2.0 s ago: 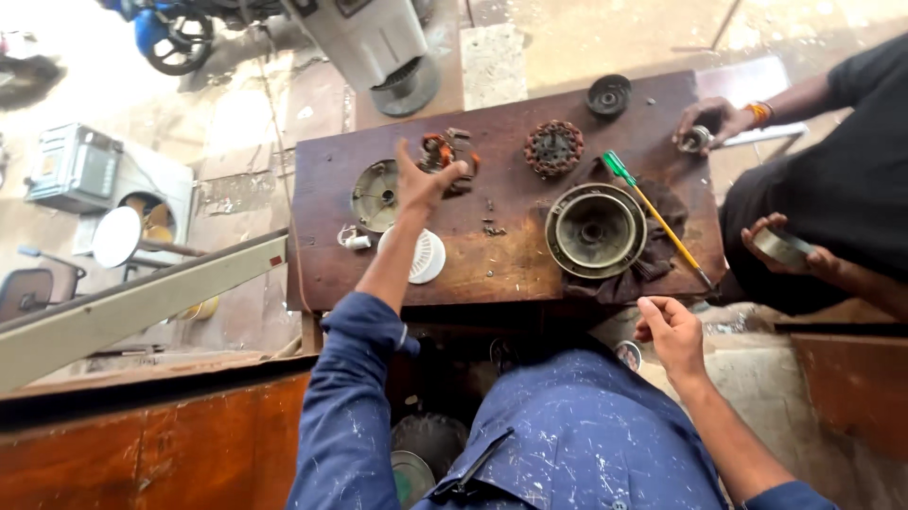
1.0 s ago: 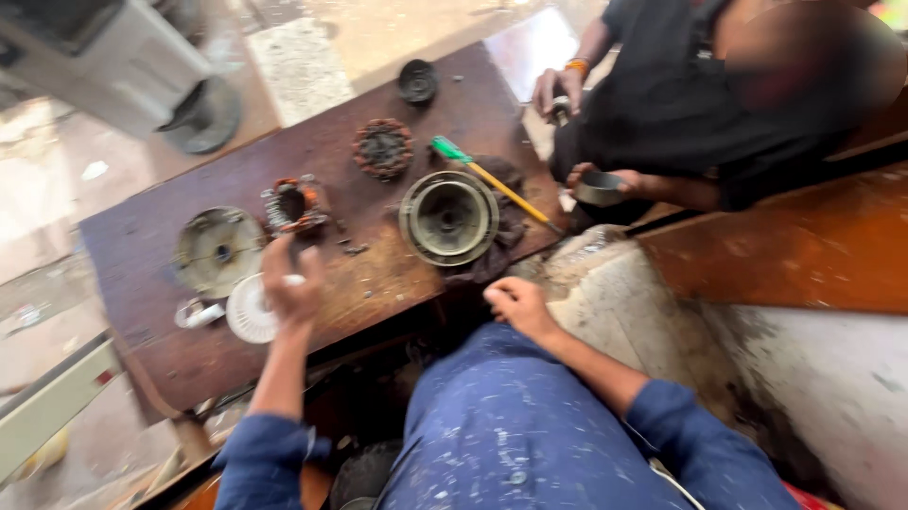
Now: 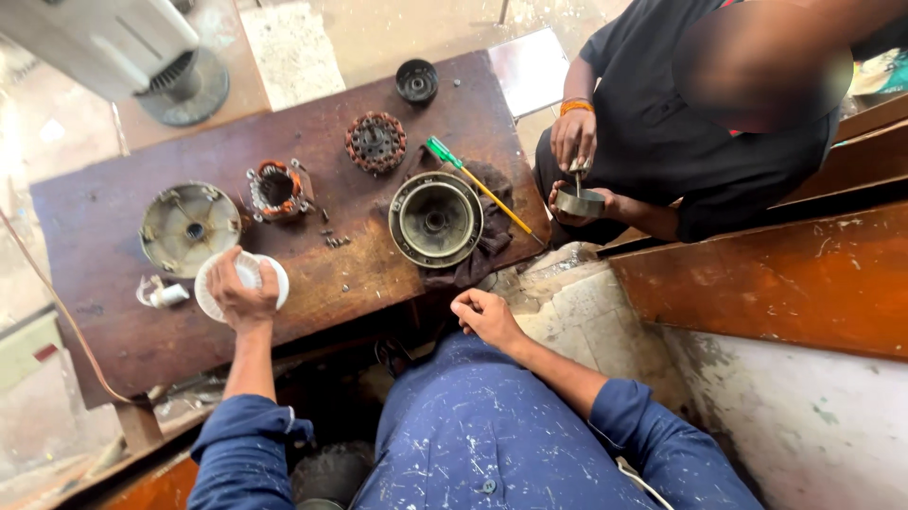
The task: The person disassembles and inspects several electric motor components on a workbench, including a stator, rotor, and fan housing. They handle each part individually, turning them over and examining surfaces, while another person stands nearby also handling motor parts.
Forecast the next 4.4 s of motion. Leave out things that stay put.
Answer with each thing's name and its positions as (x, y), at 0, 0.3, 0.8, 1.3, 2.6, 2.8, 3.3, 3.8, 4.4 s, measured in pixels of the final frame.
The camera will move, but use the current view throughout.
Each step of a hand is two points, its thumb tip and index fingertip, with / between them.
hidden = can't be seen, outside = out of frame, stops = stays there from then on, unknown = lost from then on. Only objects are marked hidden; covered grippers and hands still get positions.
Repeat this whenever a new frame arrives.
grey metal rotor ring: (580, 203) (580, 203) (580, 203) (580, 203) (580, 203) (580, 203) (580, 203) (580, 203) (456, 146)
right hand: (456, 306)/(456, 308) (455, 309)/(455, 312) (448, 309)/(447, 312) (454, 307)/(454, 311) (494, 261)/(471, 273) (489, 262)/(466, 273) (542, 241)/(500, 241) (499, 211)/(504, 209) (469, 144)/(524, 138)

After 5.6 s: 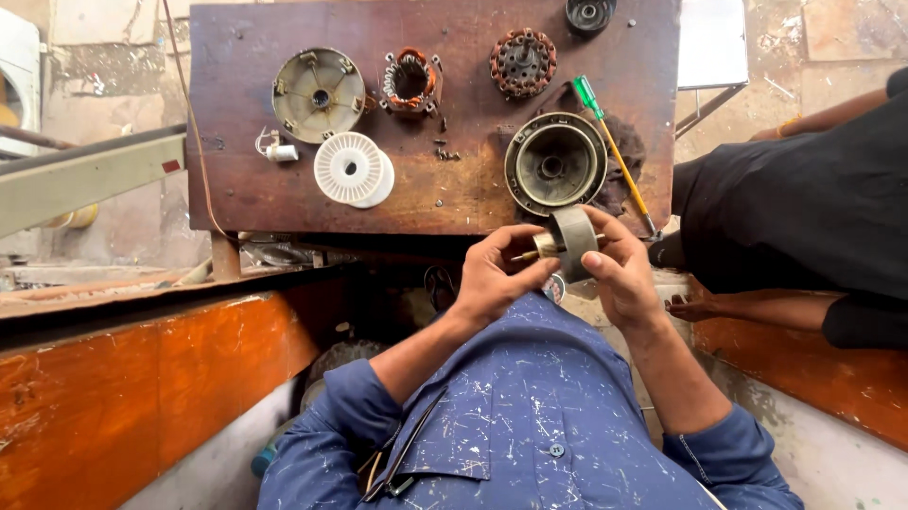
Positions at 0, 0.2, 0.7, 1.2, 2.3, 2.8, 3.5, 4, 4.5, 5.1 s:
grey metal rotor ring: (575, 242) (561, 246) (491, 265) (601, 258) (695, 262) (701, 265) (536, 278) (535, 257) (760, 231) (885, 238)
small rotor with shaft: (545, 245) (538, 251) (537, 254) (525, 255) (535, 255) (545, 255) (557, 258) (554, 249) stops
left hand: (552, 266)/(545, 229) (544, 263)/(542, 242) (538, 259)/(541, 249) (527, 260)/(535, 246) (541, 264)/(542, 244) (554, 275)/(548, 240) (563, 281)/(552, 233) (563, 276)/(549, 227) stops
right hand: (591, 257)/(576, 209) (606, 262)/(588, 206) (572, 278)/(562, 214) (552, 285)/(556, 214) (570, 291)/(564, 223) (583, 289)/(570, 221) (595, 283)/(576, 219) (614, 273)/(590, 212) (593, 280)/(586, 208) (595, 281)/(585, 207)

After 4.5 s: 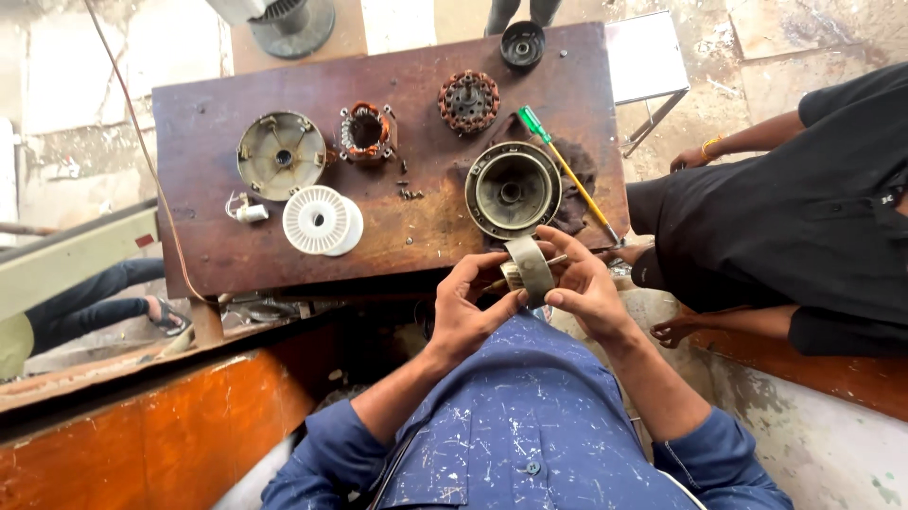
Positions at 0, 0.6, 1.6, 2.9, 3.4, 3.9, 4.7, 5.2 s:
left hand: (524, 296)/(509, 255) (522, 293)/(509, 254) (522, 297)/(511, 262) (512, 295)/(507, 264) (513, 290)/(509, 262) (510, 289)/(505, 262) (506, 281)/(504, 261) (501, 275)/(507, 266)

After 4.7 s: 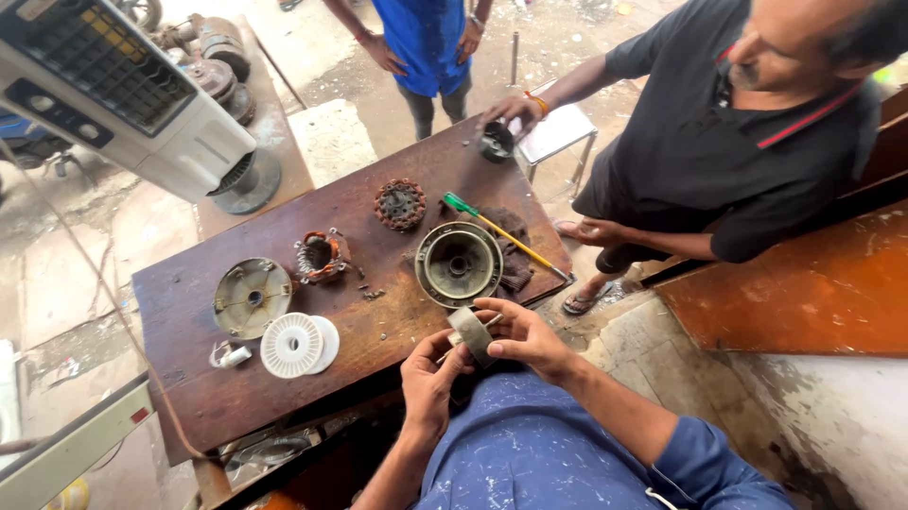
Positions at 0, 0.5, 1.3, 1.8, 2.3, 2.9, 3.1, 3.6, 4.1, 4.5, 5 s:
grey metal rotor ring: (471, 334) (475, 334) (476, 345) (482, 342) (517, 286) (529, 223) stops
small rotor with shaft: (457, 340) (457, 340) (458, 355) (467, 346) (515, 276) (536, 225) (527, 222) stops
left hand: (461, 348)/(458, 331) (458, 344)/(464, 334) (456, 349)/(469, 343) (455, 347)/(469, 347) (403, 452)/(403, 473) (423, 437)/(428, 444) (421, 453)/(423, 461) (403, 449)/(406, 457) (408, 429)/(410, 438) (418, 426)/(418, 435) (399, 435)/(395, 440)
right hand: (490, 351)/(473, 304) (495, 356)/(481, 299) (495, 376)/(484, 304) (503, 354)/(484, 303) (540, 282)/(519, 282) (518, 232)/(542, 208) (511, 234)/(542, 203) (533, 243)/(550, 224) (540, 272)/(538, 265) (532, 284)/(527, 281) (516, 307)/(510, 305)

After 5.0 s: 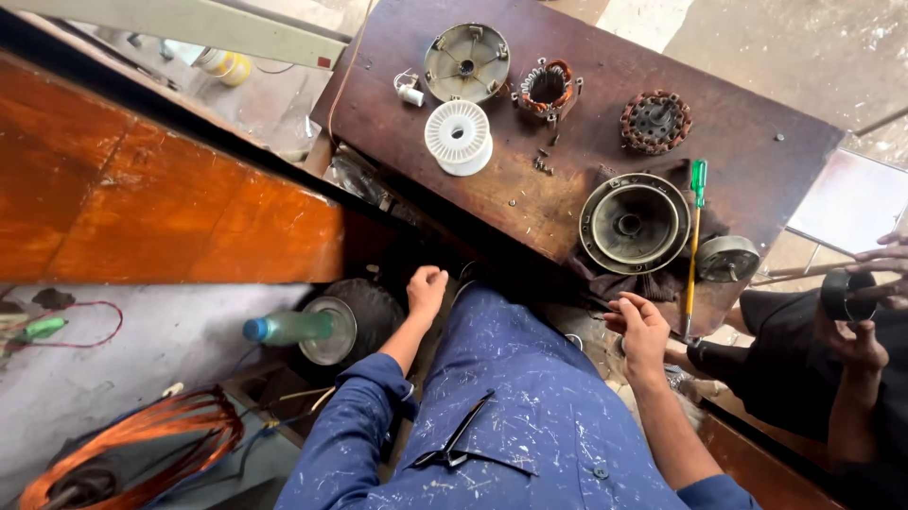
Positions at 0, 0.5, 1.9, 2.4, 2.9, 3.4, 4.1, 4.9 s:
round cream fan motor housing with label: (634, 224) (634, 224) (634, 224) (634, 222) (661, 234) (658, 190) (661, 193) (663, 215)
left hand: (444, 271)/(438, 270) (482, 141)/(477, 115) (508, 138)/(517, 114) (595, 219)/(615, 217) (633, 232)/(646, 223) (627, 134)/(651, 157) (624, 151)/(644, 169) (636, 189)/(649, 203)
right hand: (626, 303)/(622, 295) (599, 265)/(597, 259) (541, 209)/(550, 205) (598, 299)/(606, 291) (625, 321)/(631, 315) (654, 297)/(665, 290) (636, 256)/(650, 245) (628, 267)/(646, 268)

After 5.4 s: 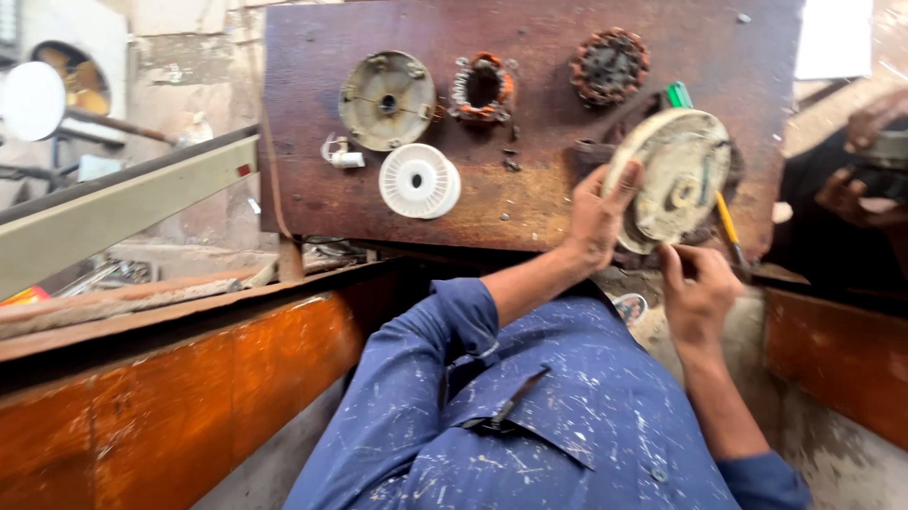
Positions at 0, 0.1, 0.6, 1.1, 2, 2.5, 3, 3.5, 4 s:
round cream fan motor housing with label: (668, 180) (660, 176) (650, 183) (631, 190) stops
left hand: (629, 168)/(642, 173) (620, 166)/(634, 171) (598, 178)/(616, 176) (606, 240)/(604, 249) (570, 211)/(573, 193) (571, 214)/(574, 195) (566, 216)/(570, 195) (564, 215)/(567, 196) (561, 230)/(567, 208)
right hand: (664, 247)/(676, 247) (662, 245)/(677, 240) (675, 235)/(689, 208) (676, 198)/(690, 170) (694, 193)/(702, 191) (693, 193)/(700, 198) (687, 196)/(698, 194) (688, 192)/(697, 190) (530, 180)/(528, 166)

